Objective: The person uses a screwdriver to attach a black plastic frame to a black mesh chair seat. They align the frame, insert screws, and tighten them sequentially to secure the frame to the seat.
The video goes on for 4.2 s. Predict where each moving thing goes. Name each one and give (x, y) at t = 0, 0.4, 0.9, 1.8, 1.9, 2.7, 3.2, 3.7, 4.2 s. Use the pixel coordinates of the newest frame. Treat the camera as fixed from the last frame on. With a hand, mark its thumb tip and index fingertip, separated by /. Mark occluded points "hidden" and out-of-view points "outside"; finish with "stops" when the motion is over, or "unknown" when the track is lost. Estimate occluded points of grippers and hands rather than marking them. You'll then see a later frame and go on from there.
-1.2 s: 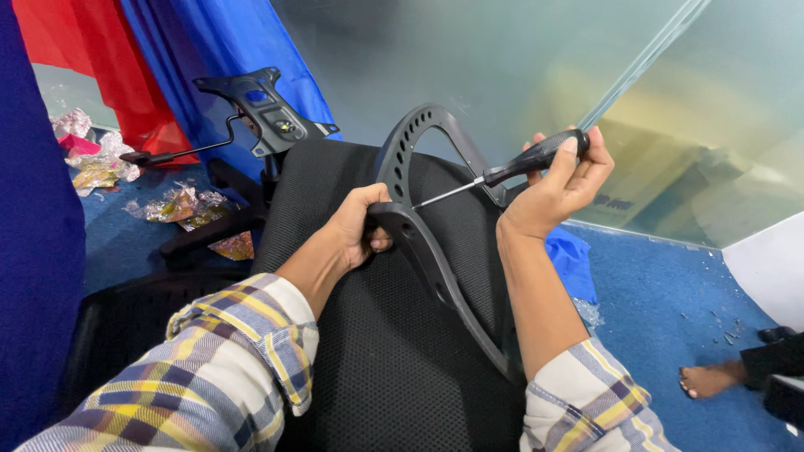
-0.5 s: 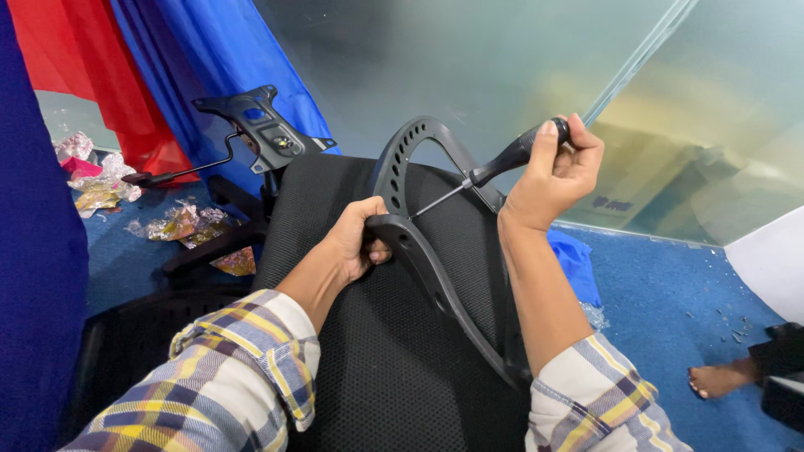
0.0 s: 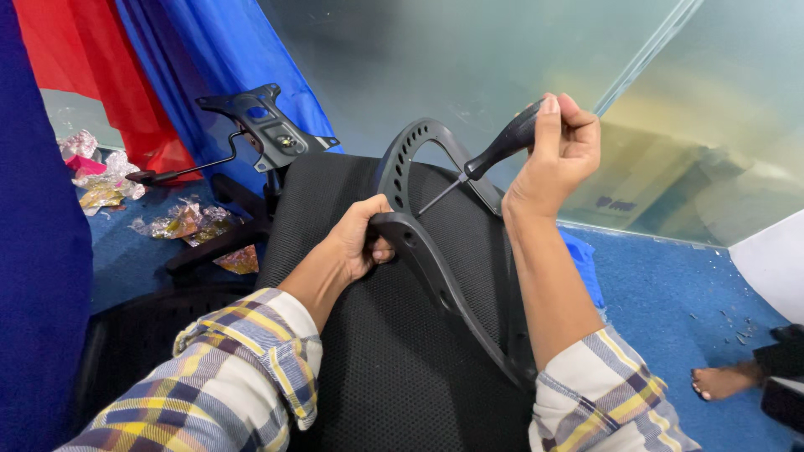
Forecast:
left hand: (388, 209)/(379, 220) (386, 208)/(376, 219) (386, 210)/(373, 222) (388, 214)/(373, 223) (388, 214)/(372, 222) (389, 215)/(375, 223) (394, 219)/(374, 228) (397, 198)/(386, 231) (396, 213)/(393, 232)
right hand: (552, 104)/(560, 102) (548, 111)/(553, 105) (535, 115)/(549, 106) (517, 106)/(545, 96) (523, 106)/(544, 92) (523, 104)/(547, 93) (548, 119)/(555, 108) (553, 126)/(564, 125) (546, 112)/(554, 78)

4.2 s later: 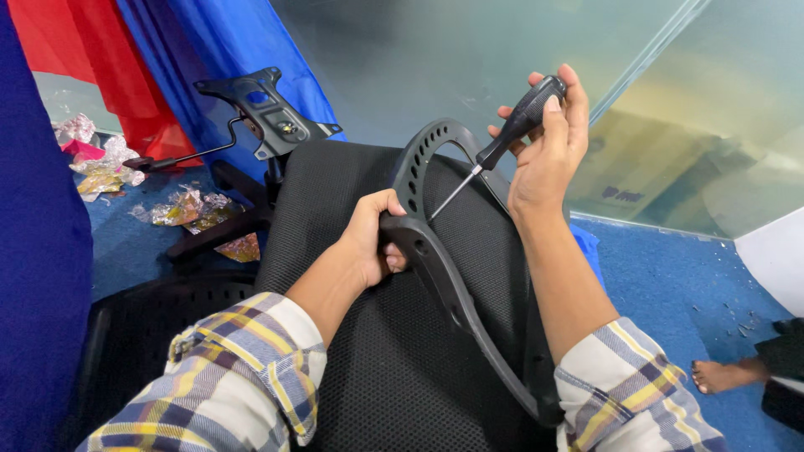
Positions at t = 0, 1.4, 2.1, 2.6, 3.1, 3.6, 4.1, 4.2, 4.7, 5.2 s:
black-handled screwdriver: (499, 147) (499, 160) (492, 157) (493, 155) (487, 156) stops
right hand: (556, 101)/(564, 65) (536, 113)/(570, 106) (559, 108)/(570, 105) (552, 97)/(559, 86) (548, 105)/(558, 97) (544, 104)/(556, 99) (529, 100)/(541, 85) (534, 106)/(542, 87) (518, 106)/(542, 82) (508, 123)/(548, 86)

